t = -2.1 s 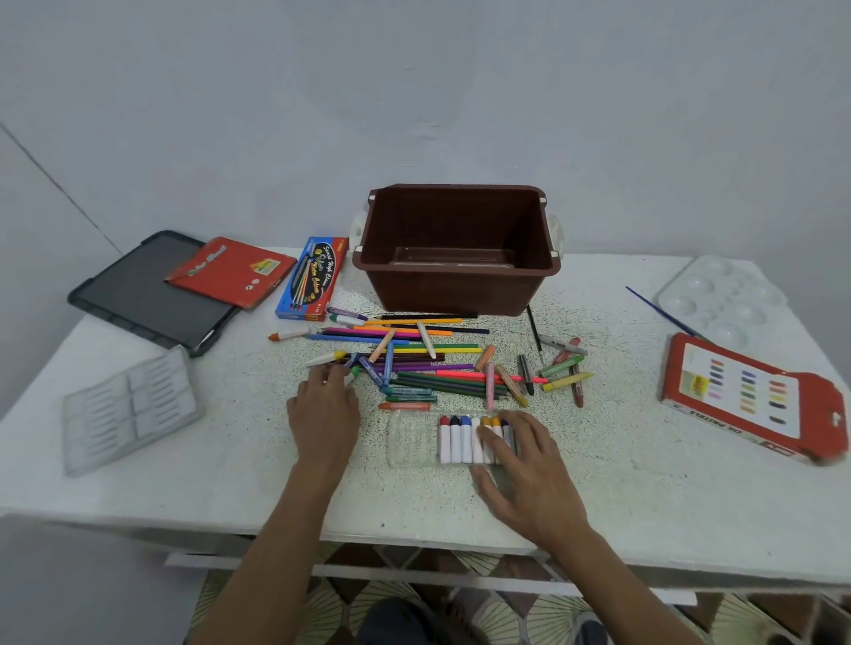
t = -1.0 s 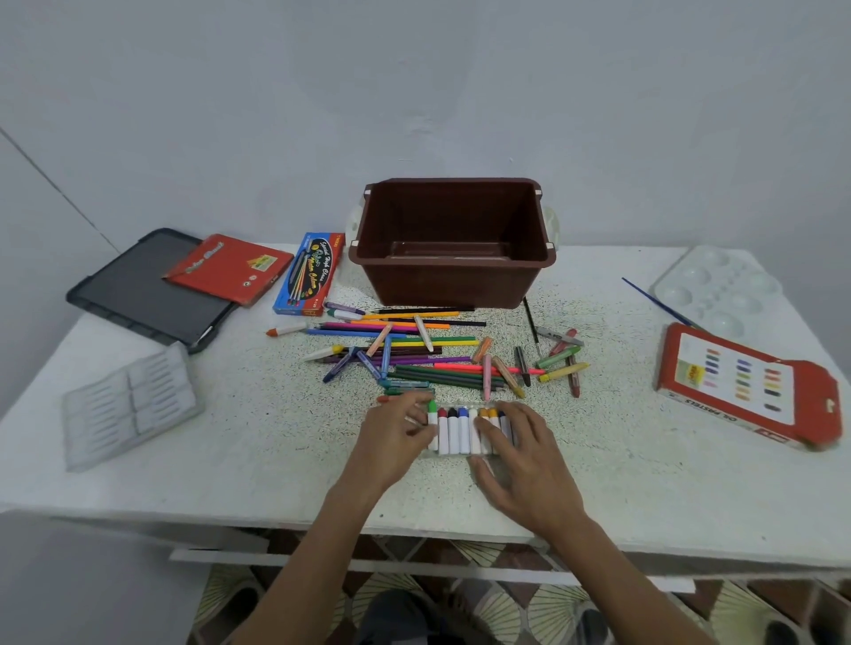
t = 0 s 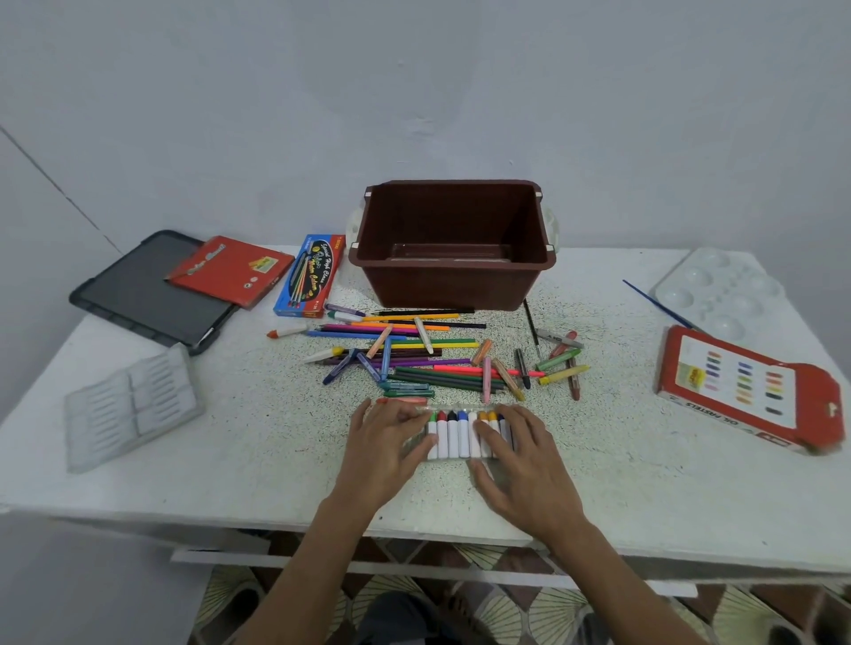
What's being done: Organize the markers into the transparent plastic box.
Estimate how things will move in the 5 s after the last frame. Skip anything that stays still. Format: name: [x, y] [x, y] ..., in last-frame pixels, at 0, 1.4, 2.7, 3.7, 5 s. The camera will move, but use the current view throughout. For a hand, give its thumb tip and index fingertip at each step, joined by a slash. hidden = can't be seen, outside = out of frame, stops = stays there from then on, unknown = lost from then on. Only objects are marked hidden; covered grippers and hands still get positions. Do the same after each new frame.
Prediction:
white marker with yellow cap: [324, 354] [400, 383] [422, 433] stops
white marker with dark green cap: [344, 317] [344, 317] [344, 317] [344, 317] [354, 300]
left hand: [431, 433]/[427, 413] [403, 379]/[398, 363] [432, 428]/[425, 405] [377, 361]/[376, 356] [357, 307]/[354, 285]

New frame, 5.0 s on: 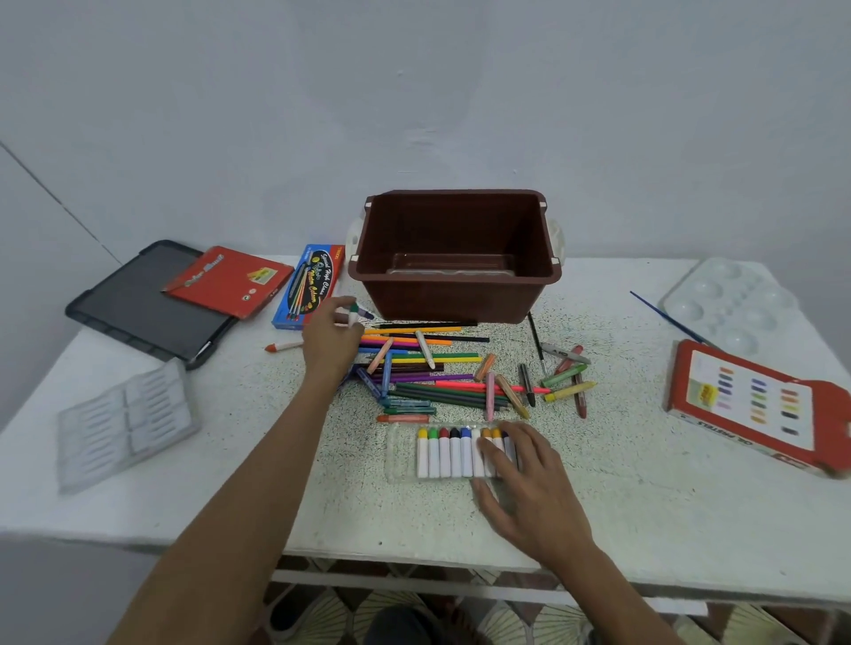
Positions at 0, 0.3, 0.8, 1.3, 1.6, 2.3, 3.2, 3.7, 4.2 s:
white marker with dark green cap: [354, 315] [396, 390] [412, 454] stops
white marker with orange cap: [285, 346] [285, 346] [285, 346] [285, 346] [285, 346] [283, 345] [386, 435] [399, 455] [400, 454]
left hand: [357, 322]/[354, 299] [403, 382]/[393, 365] [419, 442]/[412, 418] [407, 453]/[406, 430] [410, 448]/[406, 432] [278, 355]/[274, 338] [381, 431]/[373, 417] [398, 444]/[404, 415] [399, 448]/[399, 426]

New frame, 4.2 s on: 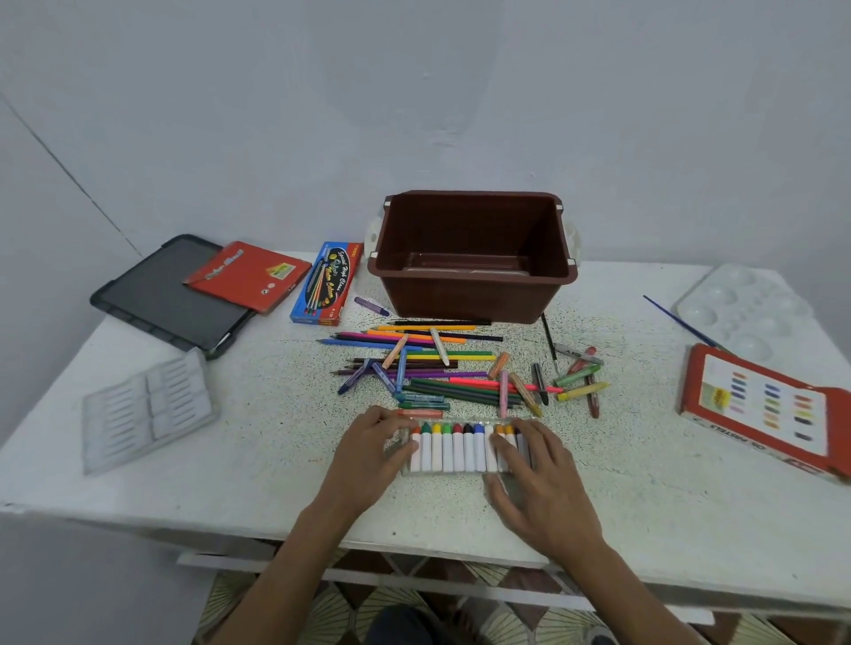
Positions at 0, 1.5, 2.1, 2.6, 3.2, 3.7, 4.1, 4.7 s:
blue and red water colour box: [327, 282] [327, 282] [327, 282] [327, 278] [310, 283] [371, 322] [456, 385] [478, 435]
left hand: [413, 441]/[414, 420] [401, 443]/[400, 419] [293, 339]/[293, 326] [316, 308]/[307, 295] [286, 322]/[280, 302] [301, 346]/[307, 330] [381, 373]/[381, 373] [398, 418]/[401, 396]
right hand: [492, 476]/[500, 439] [503, 420]/[500, 398] [342, 335]/[339, 315] [321, 283]/[328, 277] [323, 282]/[322, 279] [422, 287]/[420, 273] [540, 381]/[533, 386] [562, 444]/[556, 434]

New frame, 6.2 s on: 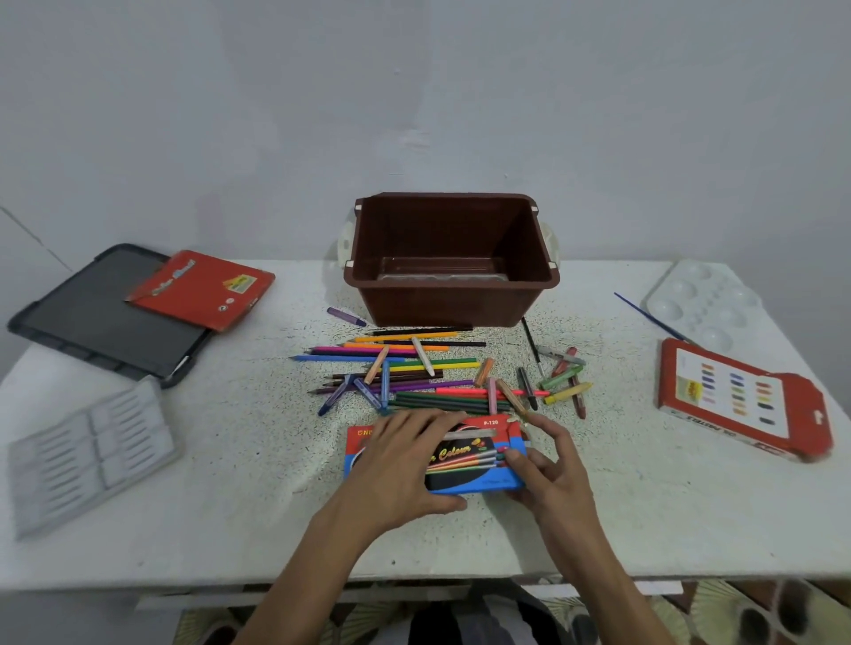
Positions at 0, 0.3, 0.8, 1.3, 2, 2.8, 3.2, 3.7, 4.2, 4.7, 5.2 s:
white marker with light green cap: hidden hidden hidden hidden [531, 462] [497, 469] [508, 474] [505, 476] [503, 477] [503, 476] hidden
white marker with yellow cap: hidden hidden hidden hidden [518, 461] [485, 469] [496, 472] [494, 474] [490, 476] [491, 474] hidden
white marker with dark green cap: hidden hidden hidden hidden [508, 460] [473, 470] [484, 473] [482, 473] [480, 475] [479, 474] hidden
white marker with orange cap: hidden hidden hidden hidden [496, 460] [462, 470] [474, 473] [470, 474] [468, 476] [469, 477] hidden
transparent plastic marker tray: hidden hidden [499, 452] [479, 464] [549, 465] [516, 470] [526, 472] [525, 475] [523, 477] [521, 477] [509, 485]
blue and red water colour box: [435, 456] [423, 453] [403, 464] [369, 463] [358, 471] [366, 478] [365, 480] [374, 476] [377, 474] [384, 473] [394, 477]
left hand: [470, 498]/[464, 405] [459, 499]/[454, 406] [445, 514]/[431, 417] [410, 502]/[395, 418] [399, 510]/[390, 425] [409, 520]/[397, 438] [410, 522]/[398, 440] [417, 518]/[407, 437] [419, 516]/[410, 438] [424, 516]/[417, 436] [432, 518]/[426, 439]
right hand: [510, 452]/[521, 416] [517, 446]/[527, 413] [495, 449]/[484, 437] [471, 497]/[461, 434] [548, 491]/[535, 424] [508, 503]/[490, 443] [521, 506]/[500, 446] [520, 517]/[501, 453] [521, 513]/[499, 455] [514, 502]/[495, 451] [489, 511]/[476, 461]

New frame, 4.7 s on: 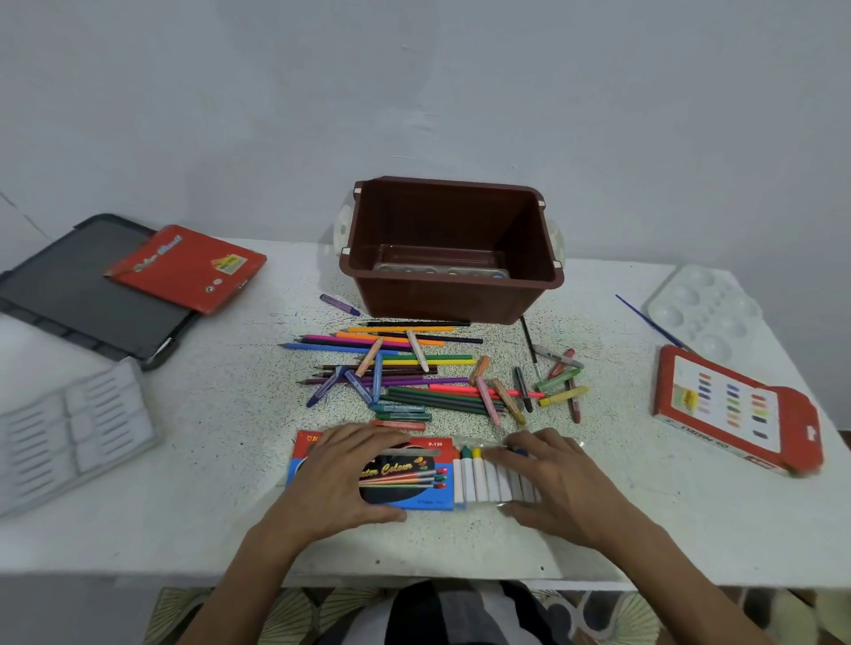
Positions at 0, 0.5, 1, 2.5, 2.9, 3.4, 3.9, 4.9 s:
left hand: [410, 517]/[407, 434] [419, 520]/[416, 438] [423, 521]/[420, 436] [422, 516]/[419, 435] [421, 516]/[418, 430] [419, 515]/[415, 429] [420, 515]/[416, 428] [422, 490]/[412, 433]
right hand: [503, 506]/[486, 452] [477, 515]/[466, 463] [531, 459]/[540, 430] [468, 467]/[472, 462] [471, 474]/[465, 457] [473, 485]/[460, 463] [469, 484]/[463, 467] [468, 474]/[460, 456]

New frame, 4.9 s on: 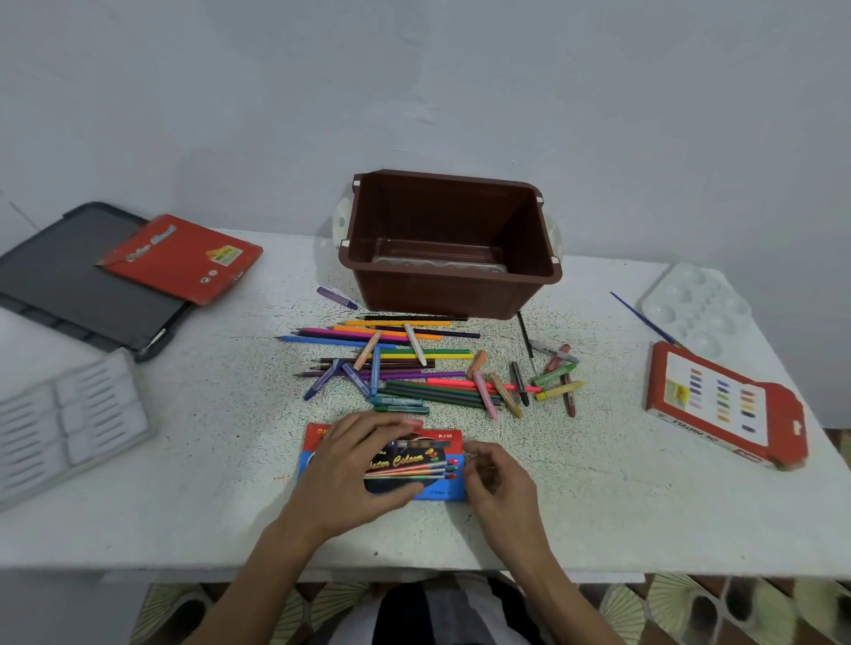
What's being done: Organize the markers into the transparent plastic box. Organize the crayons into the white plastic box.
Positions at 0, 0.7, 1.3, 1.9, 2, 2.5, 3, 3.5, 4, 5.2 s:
blue and red water colour box: [382, 463] [403, 454] [455, 316] [444, 219] [442, 224] [437, 251] stops
white plastic crayon tray: [62, 427] [62, 427] [62, 427] [62, 427] [62, 427] [62, 427] [62, 427] [62, 427] [62, 427] [101, 418]
left hand: [421, 482]/[411, 425] [354, 440]/[339, 418] [404, 298]/[403, 285] [415, 198]/[409, 193] [419, 203]/[410, 202] [429, 244]/[413, 239] [429, 256]/[416, 258] [448, 224]/[449, 219] [343, 269]/[352, 264] [39, 424]/outside
right hand: [467, 467]/[459, 448] [483, 445]/[473, 439] [543, 304]/[532, 300] [500, 203]/[498, 220] [489, 207]/[492, 206] [471, 240]/[477, 245] [468, 253]/[473, 260] [481, 233]/[479, 222] [423, 254]/[414, 233] [118, 399]/[128, 378]

